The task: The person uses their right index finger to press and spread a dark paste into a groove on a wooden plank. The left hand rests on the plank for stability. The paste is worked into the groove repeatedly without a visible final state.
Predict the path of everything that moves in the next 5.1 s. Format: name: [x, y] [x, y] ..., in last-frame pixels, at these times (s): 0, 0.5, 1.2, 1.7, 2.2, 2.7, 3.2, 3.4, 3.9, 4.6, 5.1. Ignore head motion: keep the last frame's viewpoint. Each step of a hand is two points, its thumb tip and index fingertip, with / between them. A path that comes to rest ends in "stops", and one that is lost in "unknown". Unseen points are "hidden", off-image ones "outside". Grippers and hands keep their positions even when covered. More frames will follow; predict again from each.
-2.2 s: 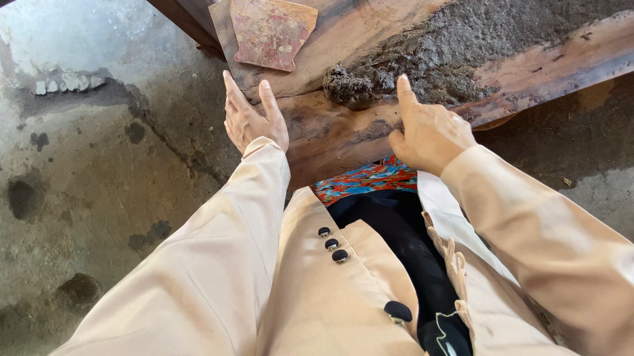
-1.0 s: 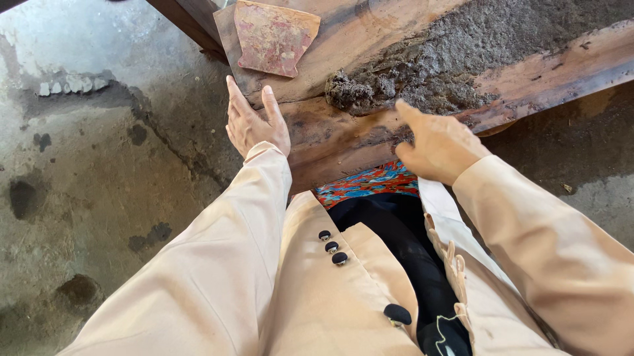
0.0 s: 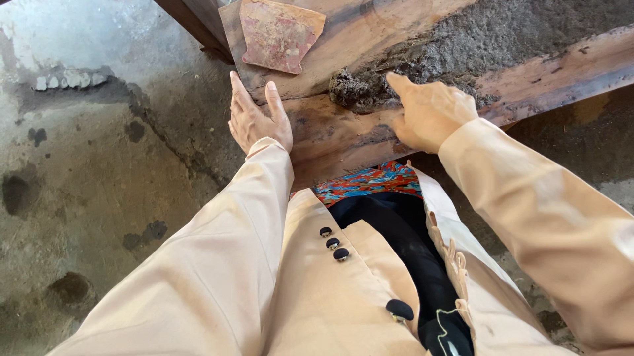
right hand: [394, 117]/[394, 74] [411, 119]/[408, 82] [389, 120]/[405, 80] [405, 125]/[400, 83] [399, 110]/[389, 75] [406, 134]/[393, 97] [399, 126]/[389, 97] [395, 118]/[387, 76] [404, 117]/[396, 74] [414, 120]/[411, 83] [418, 120]/[418, 73]

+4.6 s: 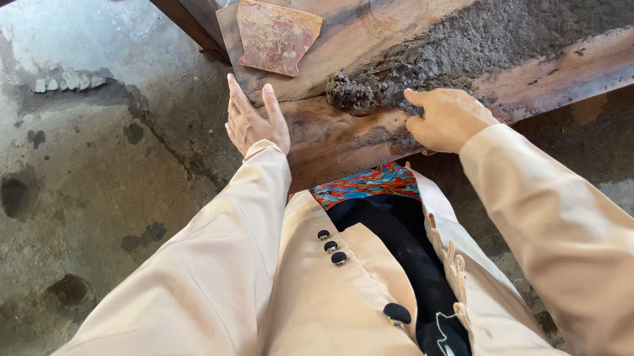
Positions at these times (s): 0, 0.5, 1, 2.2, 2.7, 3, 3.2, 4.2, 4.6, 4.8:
right hand: [412, 122]/[408, 85] [416, 122]/[416, 75] [420, 112]/[420, 64] [433, 105]/[420, 63] [432, 90]/[424, 52] [424, 95]/[416, 60] [416, 89]/[425, 49] [422, 112]/[418, 79] [420, 109]/[416, 80] [420, 118]/[412, 73]

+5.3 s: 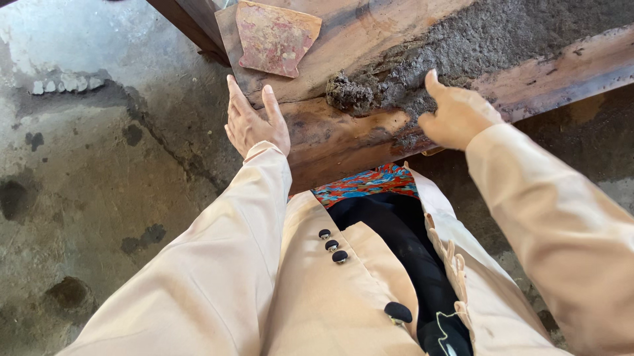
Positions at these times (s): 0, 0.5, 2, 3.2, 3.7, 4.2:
right hand: [421, 115]/[430, 67] [414, 128]/[411, 83] [409, 141]/[410, 92] [399, 129]/[393, 97] [403, 101]/[401, 54] [397, 104]/[393, 67]

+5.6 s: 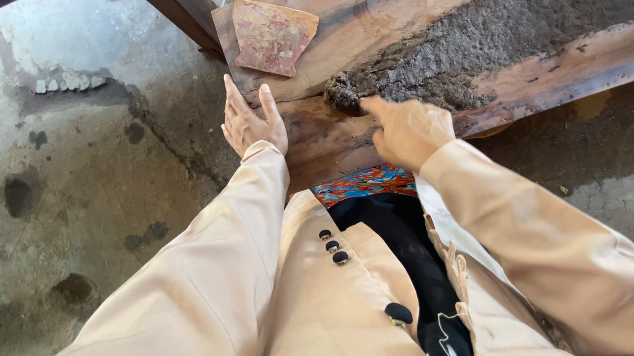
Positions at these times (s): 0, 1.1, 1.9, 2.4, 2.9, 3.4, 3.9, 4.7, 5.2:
right hand: [382, 132]/[368, 101] [422, 121]/[425, 84] [446, 119]/[429, 79] [442, 117]/[423, 76] [423, 110]/[423, 73] [406, 129]/[408, 87] [426, 128]/[421, 89] [410, 125]/[410, 95] [403, 123]/[403, 80]

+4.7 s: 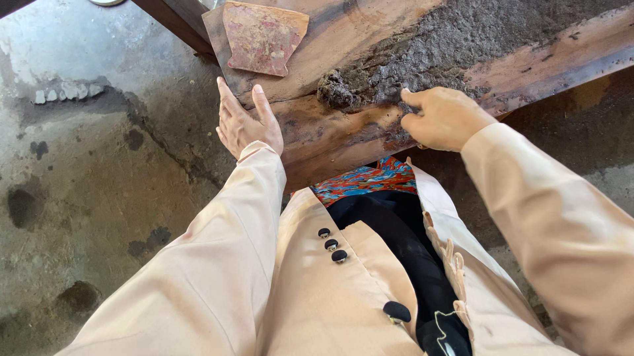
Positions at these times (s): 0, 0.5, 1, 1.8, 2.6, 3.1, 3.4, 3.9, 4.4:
right hand: [406, 121]/[405, 91] [399, 119]/[398, 76] [400, 107]/[393, 63] [396, 107]/[402, 65] [392, 122]/[400, 79] [405, 118]/[405, 68] [406, 119]/[390, 74] [406, 119]/[392, 86] [404, 111]/[395, 83]

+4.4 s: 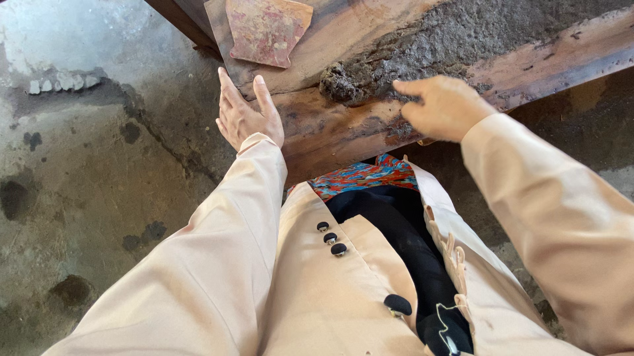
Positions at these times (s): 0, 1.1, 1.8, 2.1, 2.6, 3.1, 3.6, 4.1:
right hand: [405, 109]/[396, 80] [384, 137]/[391, 91] [395, 141]/[408, 88] [401, 130]/[410, 84] [392, 129]/[385, 93] [416, 104]/[431, 62] [414, 98]/[432, 57] [418, 103]/[429, 58]

